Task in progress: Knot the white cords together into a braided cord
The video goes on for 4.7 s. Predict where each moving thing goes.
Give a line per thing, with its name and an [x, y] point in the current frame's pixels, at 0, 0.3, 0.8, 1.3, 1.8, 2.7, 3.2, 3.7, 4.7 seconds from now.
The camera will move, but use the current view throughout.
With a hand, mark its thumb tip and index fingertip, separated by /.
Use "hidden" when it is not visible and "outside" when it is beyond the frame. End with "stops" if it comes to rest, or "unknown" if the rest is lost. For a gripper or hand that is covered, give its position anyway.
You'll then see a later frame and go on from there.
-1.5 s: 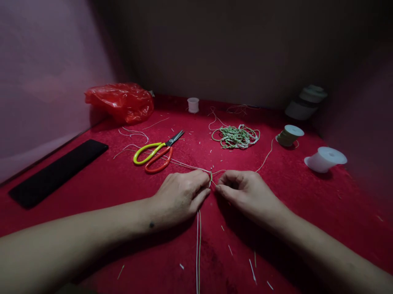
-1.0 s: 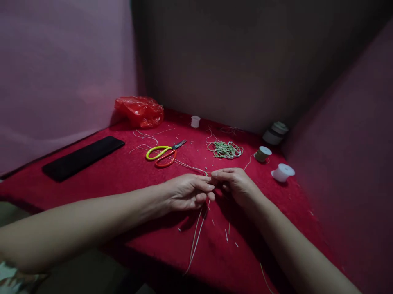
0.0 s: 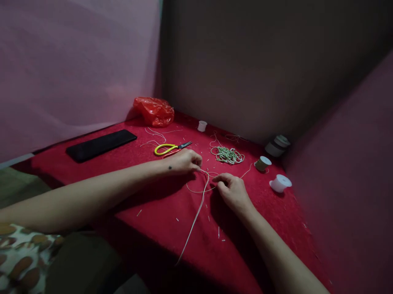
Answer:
left hand: [200, 171]/[197, 173] [200, 173]/[199, 175] [206, 175]/[205, 178] [206, 196]/[197, 191] [199, 193]/[199, 195] [205, 179]/[202, 180] [204, 178]/[203, 180] [204, 178]/[203, 181] [210, 195]/[208, 197]
right hand: [220, 184]/[212, 183] [213, 179]/[208, 177] [206, 178]/[204, 178] [229, 171]/[229, 172] [298, 163]/[304, 168] [210, 180]/[209, 179] [213, 178]/[211, 180] [210, 178]/[209, 181] [210, 178]/[209, 177]

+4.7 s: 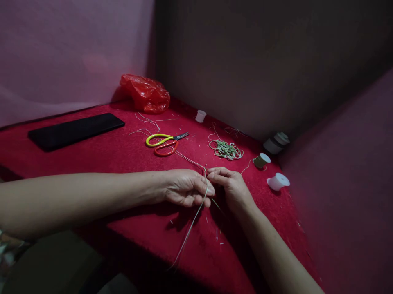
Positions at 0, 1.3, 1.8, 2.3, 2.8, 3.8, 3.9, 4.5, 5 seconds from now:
left hand: [210, 195]/[207, 197] [205, 166]/[203, 169] [210, 179]/[197, 179] [196, 187]/[194, 189] [203, 180]/[196, 180] [201, 175]/[199, 179] stops
right hand: [210, 175]/[209, 174] [212, 176]/[207, 169] [211, 174]/[212, 180] [272, 164]/[276, 164] [238, 179]/[235, 177] [211, 177]/[206, 179] [210, 177]/[205, 179] [209, 176]/[205, 178] [211, 180]/[207, 181]

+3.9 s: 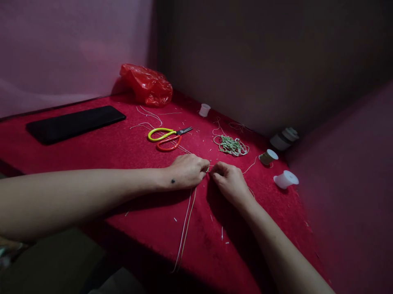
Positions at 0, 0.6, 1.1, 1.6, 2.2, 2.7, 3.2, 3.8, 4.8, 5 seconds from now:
white cords being braided: [208, 169] [208, 169] [208, 169] [213, 169] [209, 168] [208, 169] [209, 169] [218, 170] [209, 169] [211, 169]
right hand: [215, 174]/[210, 176] [213, 172]/[209, 175] [215, 176]/[211, 178] [317, 194]/[298, 194] [227, 179]/[222, 179] [216, 176]/[211, 176] [218, 180]/[214, 181] [240, 281]/[235, 283] [214, 181]/[213, 184] [216, 178]/[215, 180]

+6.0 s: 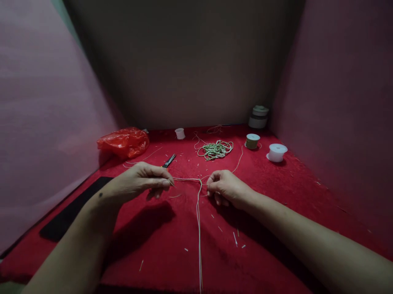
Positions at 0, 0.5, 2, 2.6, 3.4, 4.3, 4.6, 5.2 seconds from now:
left hand: [172, 183]/[171, 189] [185, 184]/[181, 187] [200, 186]/[198, 188] [202, 201]/[197, 203] [203, 192]/[196, 194] [200, 190]/[197, 196] [199, 191]/[196, 197] [197, 193]/[195, 199]
right hand: [211, 192]/[209, 190] [214, 188]/[205, 190] [206, 185]/[203, 187] [225, 162]/[223, 163] [247, 158]/[241, 154] [208, 185]/[206, 189] [207, 188]/[205, 193] [208, 186]/[202, 189]

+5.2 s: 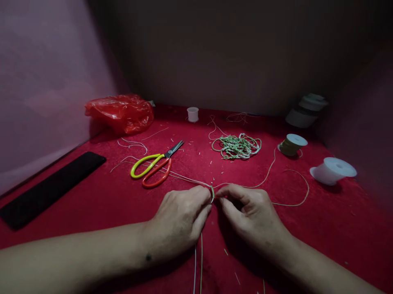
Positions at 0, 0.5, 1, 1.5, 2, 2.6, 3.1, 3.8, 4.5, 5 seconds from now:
right hand: [225, 201]/[215, 204] [225, 201]/[213, 204] [224, 201]/[210, 200] [222, 200]/[209, 197] [223, 199]/[210, 196] [222, 198]/[212, 193] [223, 199]/[212, 193] [223, 199]/[212, 195] [223, 201]/[211, 196] [222, 202]/[219, 208]

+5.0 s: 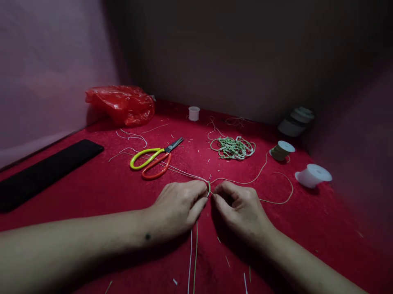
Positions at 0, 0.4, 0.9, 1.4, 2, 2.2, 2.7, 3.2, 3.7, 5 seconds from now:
white cords being braided: [209, 189] [208, 190] [208, 196] [216, 203] [210, 195] [210, 195] [211, 192] [210, 197] [210, 191] [210, 190]
left hand: [204, 198]/[201, 205] [207, 202]/[205, 211] [218, 218]/[224, 206] [191, 213]/[186, 215] [199, 182]/[197, 186] [206, 187]/[203, 189] [204, 189]/[211, 187] [213, 195]/[209, 189] [203, 218]/[203, 213] [203, 196]/[204, 198]
right hand: [218, 197]/[214, 202] [216, 197]/[214, 203] [214, 191]/[210, 192] [222, 196]/[222, 201] [220, 197]/[221, 197] [221, 198]/[218, 195] [224, 200]/[215, 186] [215, 197]/[218, 201] [274, 171]/[280, 174] [216, 192]/[214, 197]

